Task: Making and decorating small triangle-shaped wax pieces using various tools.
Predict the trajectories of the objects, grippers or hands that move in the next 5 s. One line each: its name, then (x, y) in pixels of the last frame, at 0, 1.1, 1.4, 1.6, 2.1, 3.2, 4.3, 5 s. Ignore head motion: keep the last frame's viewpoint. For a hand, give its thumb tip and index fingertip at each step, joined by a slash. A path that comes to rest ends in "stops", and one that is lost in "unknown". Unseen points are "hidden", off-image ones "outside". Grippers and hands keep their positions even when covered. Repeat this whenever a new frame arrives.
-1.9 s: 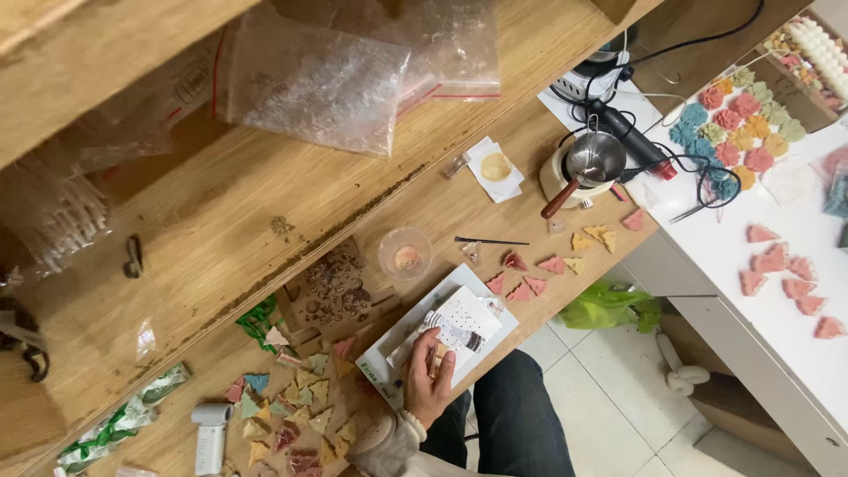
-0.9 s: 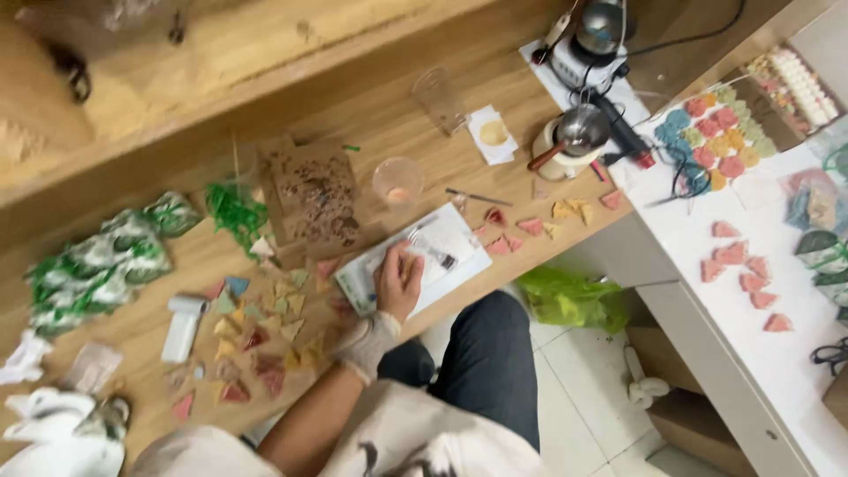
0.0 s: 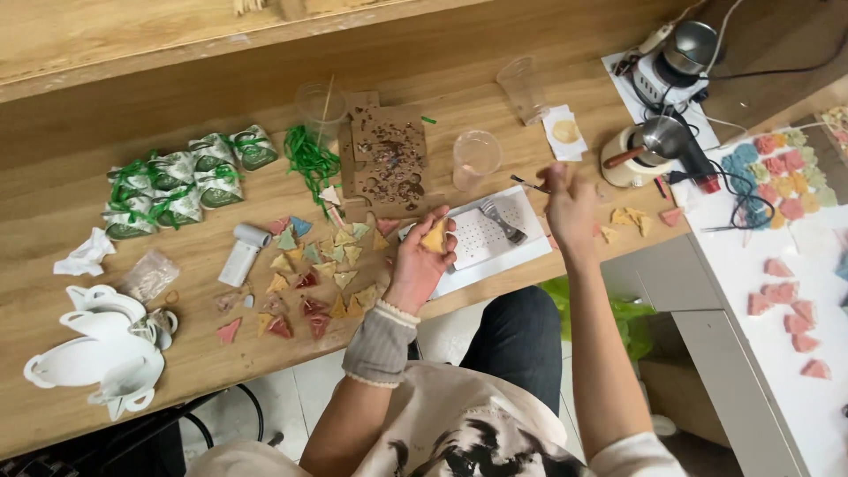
yellow triangular wax piece: (433, 237) (444, 276) (463, 268) (490, 257) (503, 261) (522, 271) (514, 277) (511, 278)
long wooden skewer: hidden (554, 189) (569, 200) (658, 276) (634, 285) (650, 320) (628, 351) (628, 347)
clear plastic cup with wax scraps: (476, 156) (520, 225) (521, 242) (550, 265) stops
left hand: (426, 221)/(445, 213) (441, 260)/(462, 251) (451, 248)/(482, 241) (467, 243)/(507, 219) (476, 270)/(508, 225) (506, 289)/(515, 223) (496, 295)/(514, 231) (487, 294)/(510, 233)
right hand: (552, 171)/(539, 183) (548, 213)/(548, 185) (550, 213)/(570, 198) (697, 246)/(631, 234) (575, 275)/(582, 264) (565, 275)/(569, 269) (541, 285)/(556, 294) (536, 284)/(552, 294)

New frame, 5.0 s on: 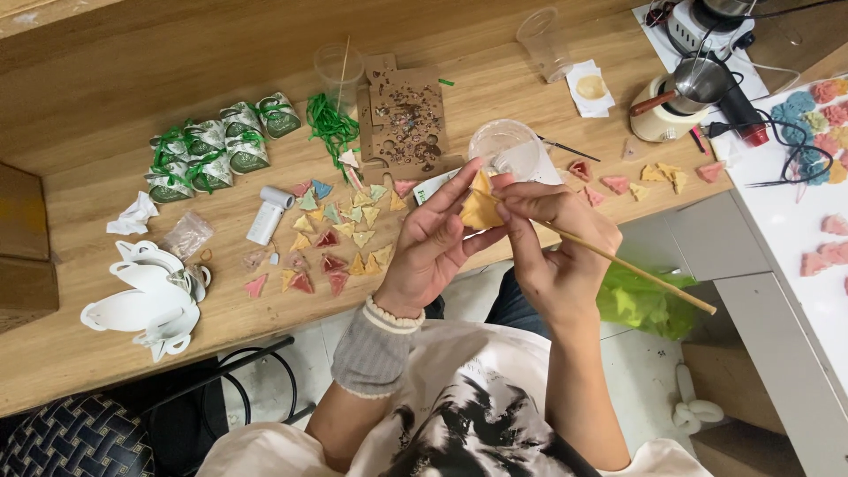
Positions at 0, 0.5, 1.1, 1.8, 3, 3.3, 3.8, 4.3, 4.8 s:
long wooden skewer: (599, 252) (594, 251) (589, 232) (598, 208) (579, 210) (598, 206) (602, 191) (598, 207) (604, 209)
right hand: (503, 203)/(518, 209) (501, 204)/(511, 206) (511, 193)/(515, 191) (507, 187)/(514, 192) (505, 190)/(512, 189) (507, 189)/(514, 191) stops

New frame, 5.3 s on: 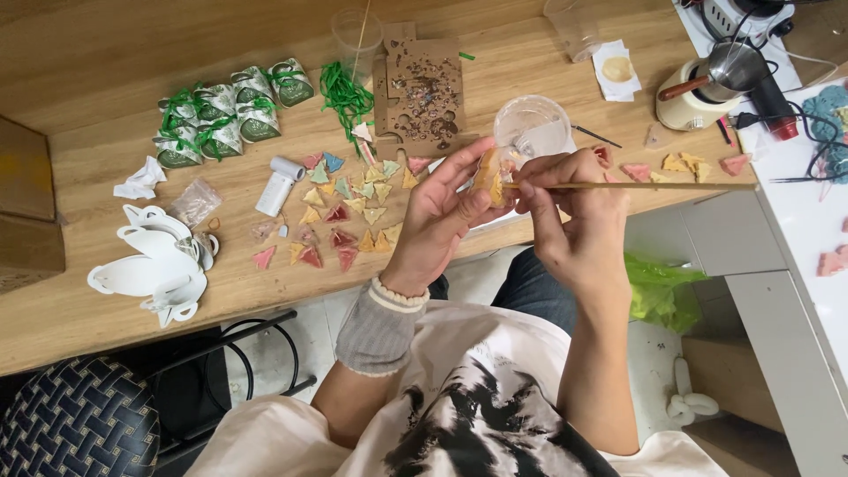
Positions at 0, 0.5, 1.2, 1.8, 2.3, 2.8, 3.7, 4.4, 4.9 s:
yellow triangular wax piece: (492, 178) (490, 176) (488, 171) (489, 191) (484, 192) (480, 188) (479, 188) (477, 189) (472, 186)
long wooden skewer: (631, 186) (638, 200) (638, 205) (632, 192) (644, 187) (645, 190) (632, 198) (635, 201) (627, 199)
left hand: (486, 193)/(493, 141) (488, 195)/(491, 139) (490, 199)/(487, 134) (504, 217)/(492, 168) (499, 216)/(482, 176) (498, 214)/(479, 176) (498, 214)/(474, 179) (495, 214)/(473, 177) (492, 211)/(465, 176)
right hand: (527, 181)/(540, 182) (531, 186)/(546, 187) (529, 196)/(539, 196) (531, 179)/(544, 180) (529, 183)/(544, 182) (524, 187)/(540, 185) (523, 182)/(541, 185) (518, 188)/(534, 188) (517, 196)/(529, 193)

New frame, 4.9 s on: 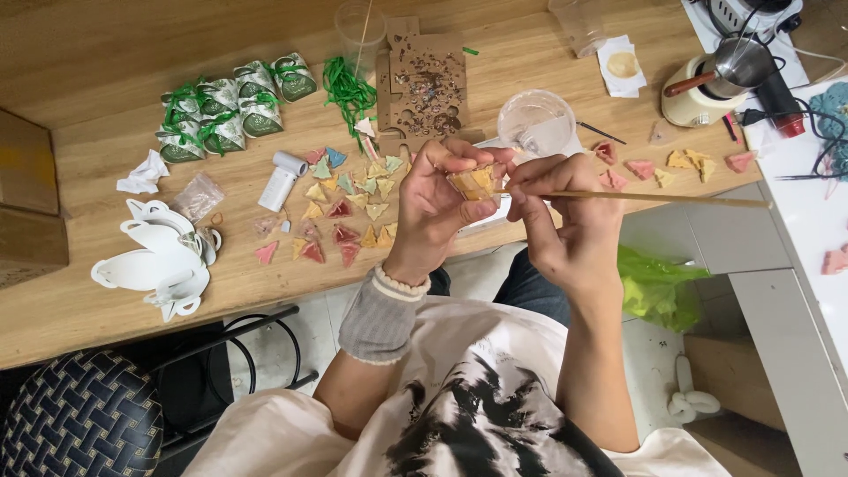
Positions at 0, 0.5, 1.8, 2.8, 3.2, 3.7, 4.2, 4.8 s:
yellow triangular wax piece: (474, 183) (473, 184) (475, 188) (473, 189) (475, 191) (468, 185) (487, 186) (497, 177)
long wooden skewer: (632, 196) (630, 197) (624, 206) (626, 193) (636, 189) (596, 229) (635, 209) (620, 200)
left hand: (495, 208)/(468, 172) (490, 206)/(464, 169) (502, 190)/(477, 154) (496, 188)/(477, 157) (498, 187)/(479, 160) (494, 177)/(462, 150) (519, 213)/(480, 163) (519, 205)/(503, 143)
right hand: (520, 192)/(532, 190) (512, 194)/(528, 192) (516, 178)/(532, 181) (514, 177)/(530, 180) (517, 174)/(537, 176) (503, 184)/(521, 191) (529, 170)/(546, 175) (526, 162)/(525, 165)

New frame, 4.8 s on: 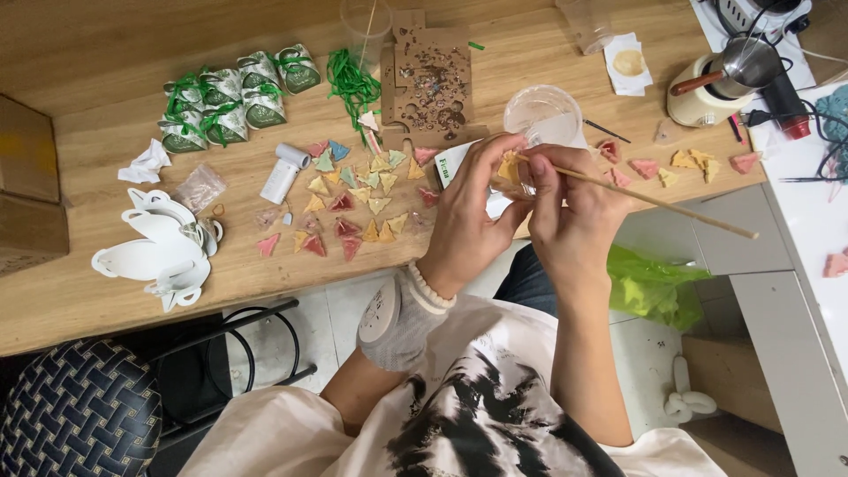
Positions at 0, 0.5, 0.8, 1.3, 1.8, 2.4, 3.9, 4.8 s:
long wooden skewer: (635, 195) (643, 183) (651, 186) (650, 179) (666, 177) (655, 176) (659, 172) (663, 179)

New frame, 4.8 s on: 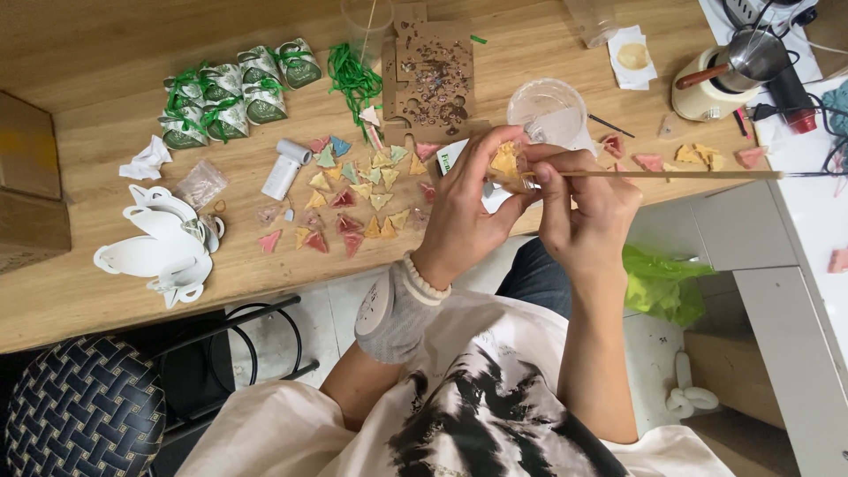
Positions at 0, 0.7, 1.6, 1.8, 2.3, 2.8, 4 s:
yellow triangular wax piece: (505, 162) (493, 158) (544, 96) (555, 105) (553, 105) (543, 105) (545, 112)
long wooden skewer: (668, 174) (694, 146) hidden hidden (572, 165) stops
clear plastic fork: hidden hidden (560, 166) (560, 166) (563, 164) (636, 118) (639, 134)
left hand: (536, 193)/(517, 126) (530, 190)/(508, 127) (536, 112)/(539, 43) (543, 125)/(572, 75) (557, 127)/(575, 62) (552, 126)/(557, 78) (565, 134)/(550, 91)
right hand: (544, 158)/(538, 164) (596, 147)/(580, 151) (583, 162)/(596, 165) (587, 157)/(597, 172) (563, 162)/(566, 180) (672, 153)/(657, 171) (666, 135)/(655, 161)

